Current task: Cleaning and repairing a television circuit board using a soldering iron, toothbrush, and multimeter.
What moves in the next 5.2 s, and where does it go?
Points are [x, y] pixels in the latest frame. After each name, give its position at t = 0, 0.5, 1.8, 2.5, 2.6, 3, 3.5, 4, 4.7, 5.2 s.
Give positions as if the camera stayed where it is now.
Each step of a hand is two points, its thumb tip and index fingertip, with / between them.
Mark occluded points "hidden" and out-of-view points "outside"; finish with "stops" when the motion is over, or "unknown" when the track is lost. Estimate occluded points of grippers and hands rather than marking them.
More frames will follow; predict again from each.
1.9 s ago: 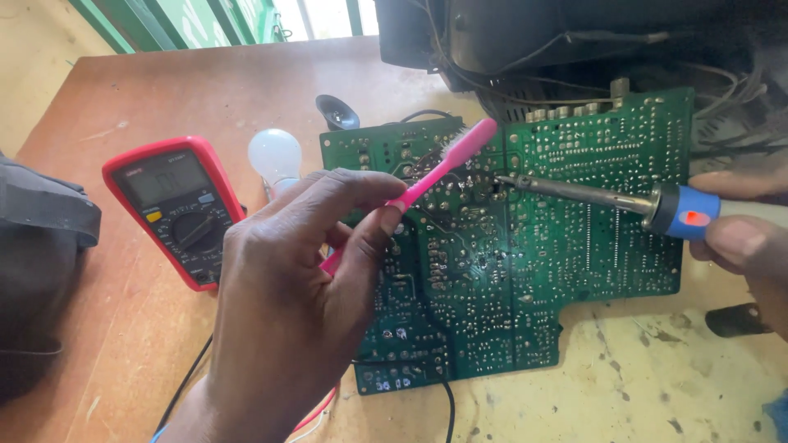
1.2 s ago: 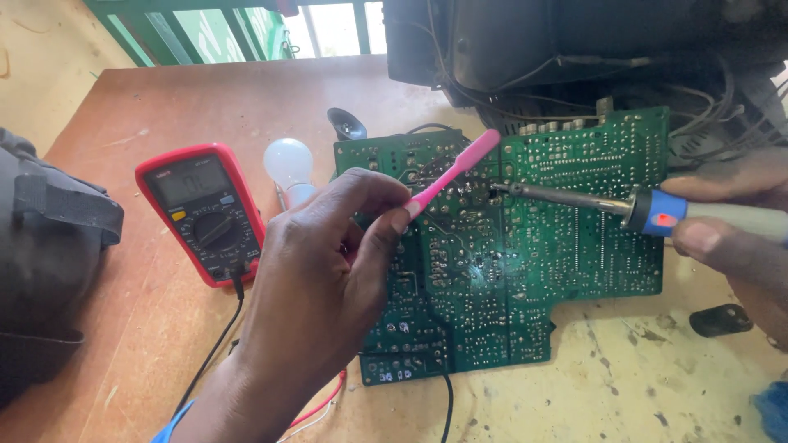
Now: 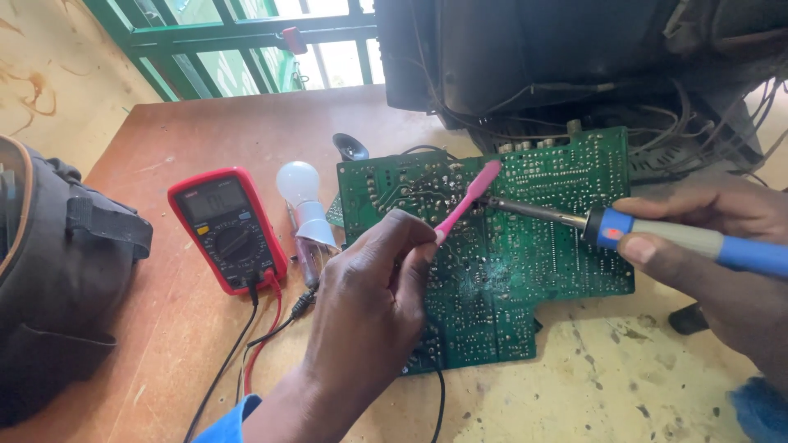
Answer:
pink toothbrush: [446, 226] [438, 247] [408, 233] [430, 246] [434, 247] [439, 247] [428, 268] [421, 266] [433, 333] [434, 333]
blue and grey soldering iron: [611, 229] [663, 207] [607, 273] [570, 301] [565, 304] [558, 309] [673, 249] [615, 253] [607, 317] [570, 320]
left hand: [424, 248]/[429, 250] [410, 273]/[417, 280] [386, 260]/[384, 275] [412, 269]/[409, 281] [413, 271]/[413, 282] [420, 269]/[420, 284] [400, 298]/[398, 310] [397, 293]/[395, 309] [402, 351]/[405, 357] [413, 343]/[404, 360]
right hand: [626, 241]/[628, 209] [696, 210]/[676, 186] [628, 291]/[611, 258] [572, 332]/[580, 313] [568, 333]/[566, 307] [558, 332]/[554, 316] [701, 281]/[706, 232] [637, 280]/[641, 230] [617, 304]/[609, 360] [580, 353]/[572, 296]

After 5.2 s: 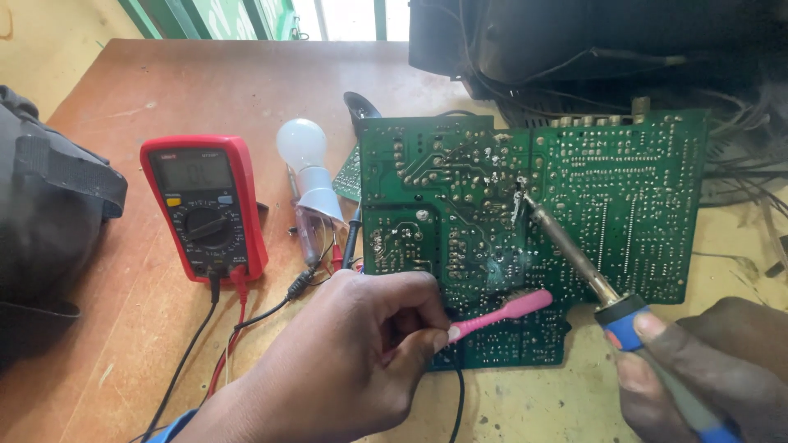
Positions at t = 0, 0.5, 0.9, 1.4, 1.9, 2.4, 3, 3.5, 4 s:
pink toothbrush: [467, 326] [469, 326] [472, 326] [416, 224] [424, 224] [443, 221] [441, 225] [447, 223] [492, 215]
blue and grey soldering iron: [627, 324] [600, 324] [605, 318] [628, 298] [690, 226] [678, 211] [679, 196] [685, 171] [669, 182]
left hand: [440, 336]/[431, 355] [434, 339]/[436, 352] [440, 336]/[434, 351] [386, 249]/[390, 260] [401, 247]/[399, 261] [423, 243]/[415, 261] [421, 247]/[417, 257] [419, 249]/[421, 257] [468, 245]/[470, 234]
right hand: [633, 360]/[637, 297] [596, 368]/[597, 297] [602, 338]/[616, 329] [642, 343]/[639, 316] [728, 236]/[706, 204] [707, 228]/[696, 195] [706, 189]/[687, 174] [719, 168]/[692, 147] [695, 183]/[676, 164]

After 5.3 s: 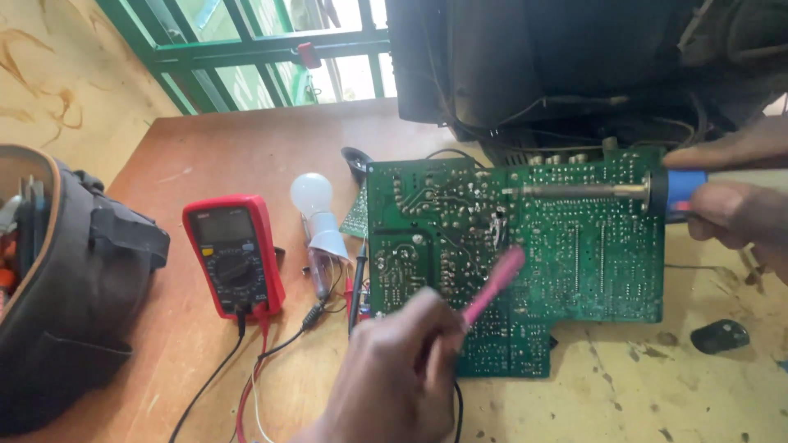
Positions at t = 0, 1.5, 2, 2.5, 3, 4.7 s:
pink toothbrush: [473, 311] [473, 249] [470, 322] [442, 278] [469, 239] [469, 242]
blue and grey soldering iron: [677, 193] [638, 215] [697, 204] [640, 223] [636, 235] [688, 187]
left hand: [444, 336]/[449, 346] [457, 275]/[457, 287] [446, 352]/[449, 357] [430, 305]/[432, 315] [455, 266]/[457, 263] [459, 267]/[458, 269]
right hand: [695, 187]/[664, 169] [646, 218]/[637, 191] [720, 200]/[712, 167] [652, 224]/[648, 200] [658, 238]/[662, 223] [707, 180]/[689, 158]

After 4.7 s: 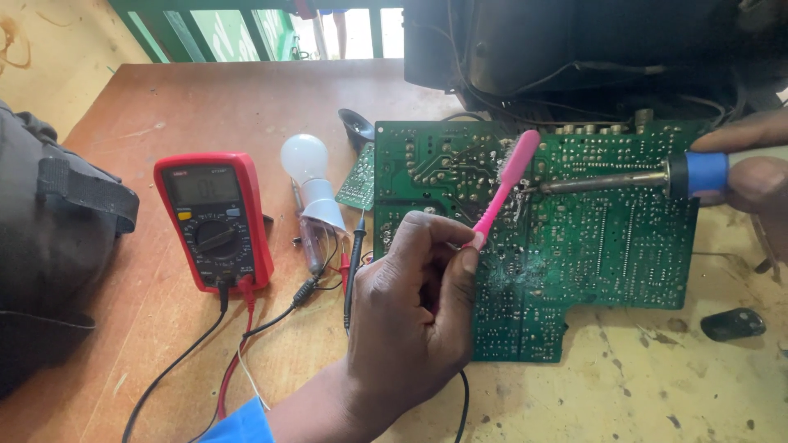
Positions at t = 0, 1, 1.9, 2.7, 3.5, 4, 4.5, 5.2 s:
pink toothbrush: [484, 223] [489, 226] [489, 284] [508, 319] [448, 234] [447, 241] [449, 245] [451, 247]
blue and grey soldering iron: [699, 175] [674, 176] [730, 162] [711, 173] [677, 198] [686, 204] [672, 212] [686, 204]
left hand: [471, 251]/[470, 252] [476, 251]/[474, 257] [467, 302]/[464, 320] [480, 337]/[478, 362] [436, 261]/[435, 276] [439, 262]/[434, 280] [440, 266]/[432, 288] [439, 268]/[432, 289]
right hand: [722, 168]/[701, 145] [699, 172]/[685, 151] [750, 156]/[729, 138] [745, 153]/[715, 146] [705, 197]/[676, 184] [701, 194]/[684, 188] [690, 201]/[670, 188] [700, 196]/[677, 182]

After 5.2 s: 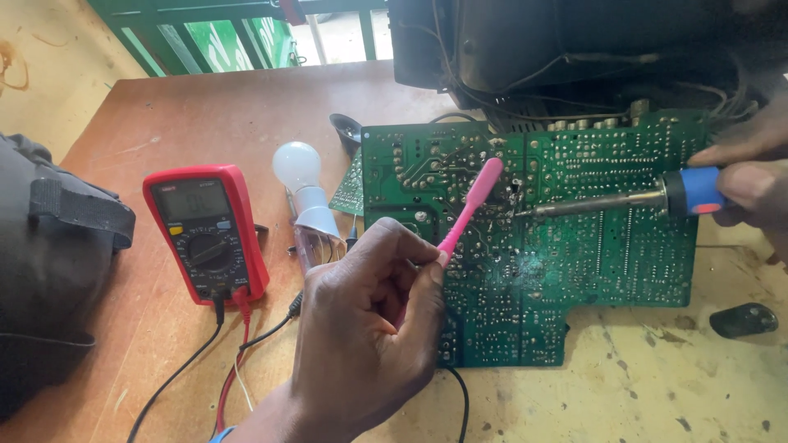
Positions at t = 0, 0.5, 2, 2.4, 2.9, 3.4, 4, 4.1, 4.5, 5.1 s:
pink toothbrush: [448, 244] [450, 245] [453, 247] [452, 248] [450, 254] [438, 286] [438, 351] [441, 363] [448, 290] [425, 219]
blue and grey soldering iron: [694, 192] [693, 185] [694, 190] [673, 199] [693, 221] [721, 188] [715, 179] [715, 183] [704, 175] [695, 269]
left hand: [437, 266]/[430, 287] [439, 268]/[432, 289] [439, 272]/[435, 291] [438, 273]/[434, 290] [429, 281]/[418, 302] [412, 310]/[408, 325] [404, 341]/[415, 356] [404, 365]/[418, 377] [431, 299]/[428, 305] [411, 242]/[413, 244]
right hand: [709, 182]/[684, 169] [709, 176]/[683, 163] [716, 168]/[690, 157] [697, 182]/[673, 172] [743, 196]/[687, 196] [758, 158]/[715, 155] [751, 151]/[715, 147] [746, 155]/[713, 150] [739, 158]/[702, 131] [718, 248]/[718, 264]

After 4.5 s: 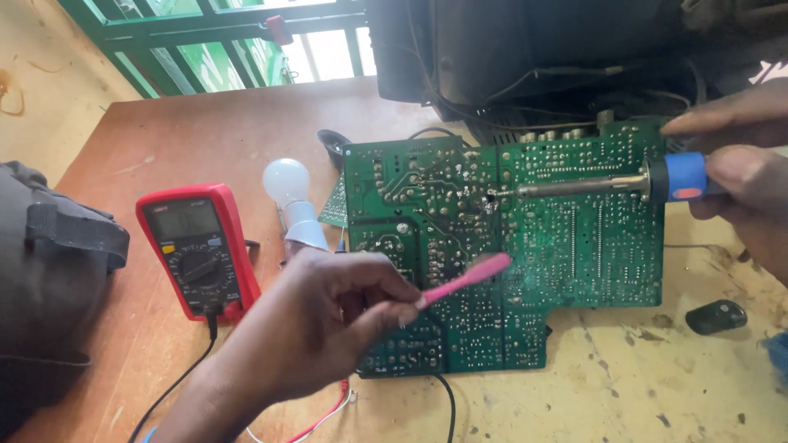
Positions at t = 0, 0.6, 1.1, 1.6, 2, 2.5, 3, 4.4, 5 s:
pink toothbrush: [433, 294] [409, 227] [422, 240] [420, 241] [417, 242] [421, 243] [422, 241] [422, 245] [415, 244]
blue and grey soldering iron: [678, 177] [681, 268] [619, 306] [551, 325] [534, 327] [546, 331] [534, 325] [567, 311] [572, 326]
left hand: [417, 304]/[416, 310] [397, 249]/[399, 251] [410, 260]/[410, 262] [409, 261]/[413, 217] [406, 266]/[419, 226] [406, 266]/[425, 225] [412, 261]/[424, 206] [406, 269]/[424, 210] [401, 268]/[419, 209]
right hand: [709, 161]/[675, 136] [702, 247]/[702, 263] [625, 339]/[652, 324] [533, 367]/[533, 334] [502, 352]/[530, 384] [510, 361]/[536, 368] [504, 346]/[542, 377] [421, 264]/[423, 177] [581, 331]/[595, 303]

